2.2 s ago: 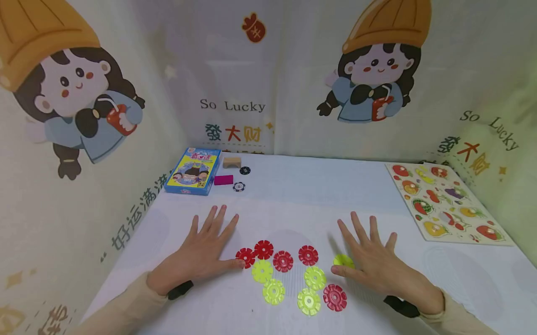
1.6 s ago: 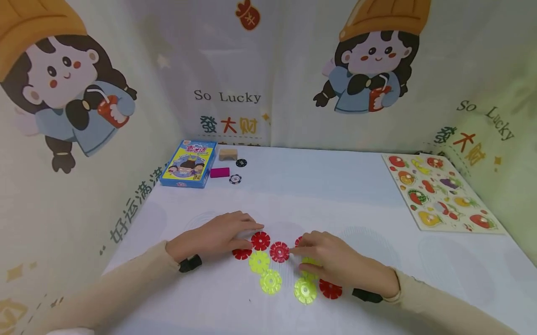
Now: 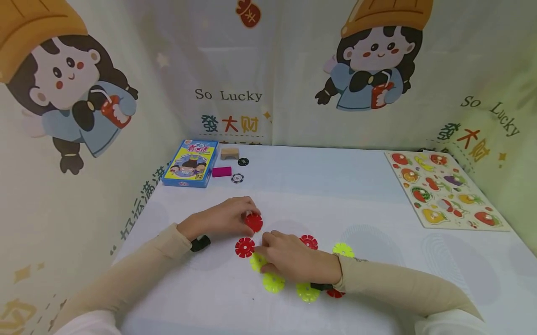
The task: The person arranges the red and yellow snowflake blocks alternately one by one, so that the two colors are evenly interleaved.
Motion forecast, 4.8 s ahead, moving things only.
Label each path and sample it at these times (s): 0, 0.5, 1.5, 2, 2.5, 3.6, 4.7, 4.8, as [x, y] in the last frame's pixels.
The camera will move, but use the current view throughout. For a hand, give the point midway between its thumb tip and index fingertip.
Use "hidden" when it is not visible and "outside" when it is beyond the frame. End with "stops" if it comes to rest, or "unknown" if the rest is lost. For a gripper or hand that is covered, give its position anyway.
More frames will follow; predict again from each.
red snowflake block: [253, 221] [221, 209] [223, 210] [223, 211] [223, 210] [228, 209] stops
yellow snowflake block: [259, 262] [259, 260] [259, 262] [252, 218] [241, 211] stops
red snowflake block: [245, 248] [245, 248] [245, 248] [245, 248] [245, 248] [246, 249] [260, 215] [260, 215]
left hand: [254, 227] [224, 213] [225, 214] [225, 214] [226, 214] [241, 215] stops
right hand: [258, 269] [257, 268] [254, 268] [247, 224] [236, 216] [240, 257] [256, 222] [259, 231]

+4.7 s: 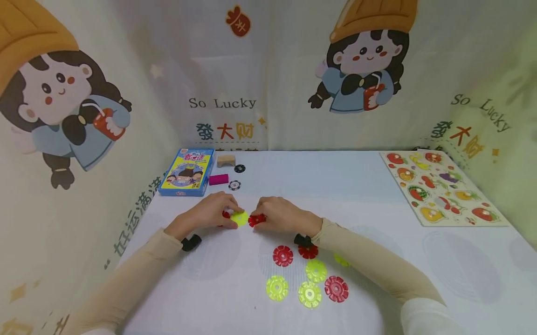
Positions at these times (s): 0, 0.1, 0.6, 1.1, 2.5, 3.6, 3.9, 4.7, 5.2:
yellow snowflake block: [277, 288] [277, 288] [275, 290] [279, 292] [278, 222] [280, 223] [282, 225] [288, 227] [288, 227]
red snowflake block: [283, 256] [283, 256] [283, 256] [283, 256] [285, 259] [295, 217] [295, 219] stops
left hand: [240, 221] [241, 221] [258, 223] [258, 223] [278, 225] [278, 226] [279, 226] [297, 226] [297, 226]
right hand: [254, 228] [257, 236] [273, 303] [275, 302] [282, 268] [290, 222] [290, 224] [304, 302] [305, 312]

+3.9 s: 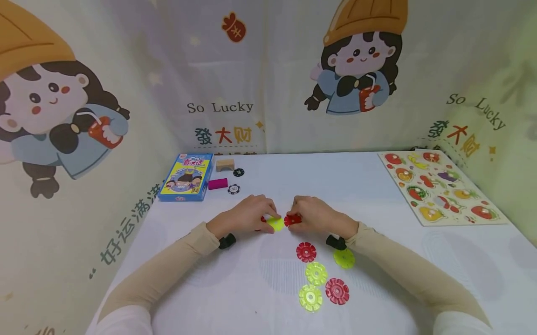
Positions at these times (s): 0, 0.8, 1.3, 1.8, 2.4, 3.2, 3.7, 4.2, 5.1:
yellow snowflake block: [310, 297] [311, 297] [309, 300] [311, 299] [312, 244] [310, 222] stops
red snowflake block: [305, 251] [305, 251] [305, 251] [305, 251] [305, 251] [305, 251] [306, 252] [307, 253] [320, 233]
left hand: [277, 228] [295, 228] [295, 227] [296, 228] [295, 228] [301, 227] [313, 226] stops
right hand: [289, 225] [302, 303] [304, 313] [306, 311] [307, 254] [307, 250] [303, 260] [304, 261] [316, 241]

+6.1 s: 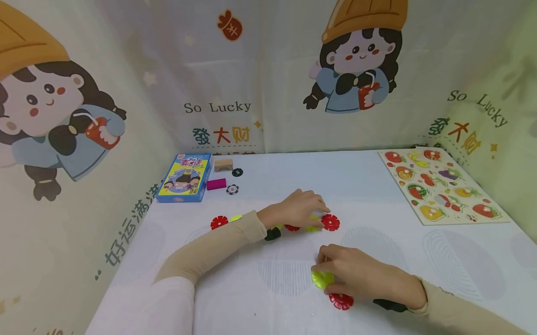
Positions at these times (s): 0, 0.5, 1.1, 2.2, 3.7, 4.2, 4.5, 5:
yellow snowflake block: [322, 276] [324, 275] [321, 274] [348, 224] [350, 224] stops
red snowflake block: [341, 298] [341, 298] [341, 298] [341, 298] [356, 258] [369, 221] stops
left hand: [327, 224] [333, 228] [334, 228] [336, 227] [352, 229] [352, 229] [352, 229] [366, 228]
right hand: [321, 285] [319, 285] [322, 281] [341, 253] [353, 259] [367, 228] [362, 235] [344, 267]

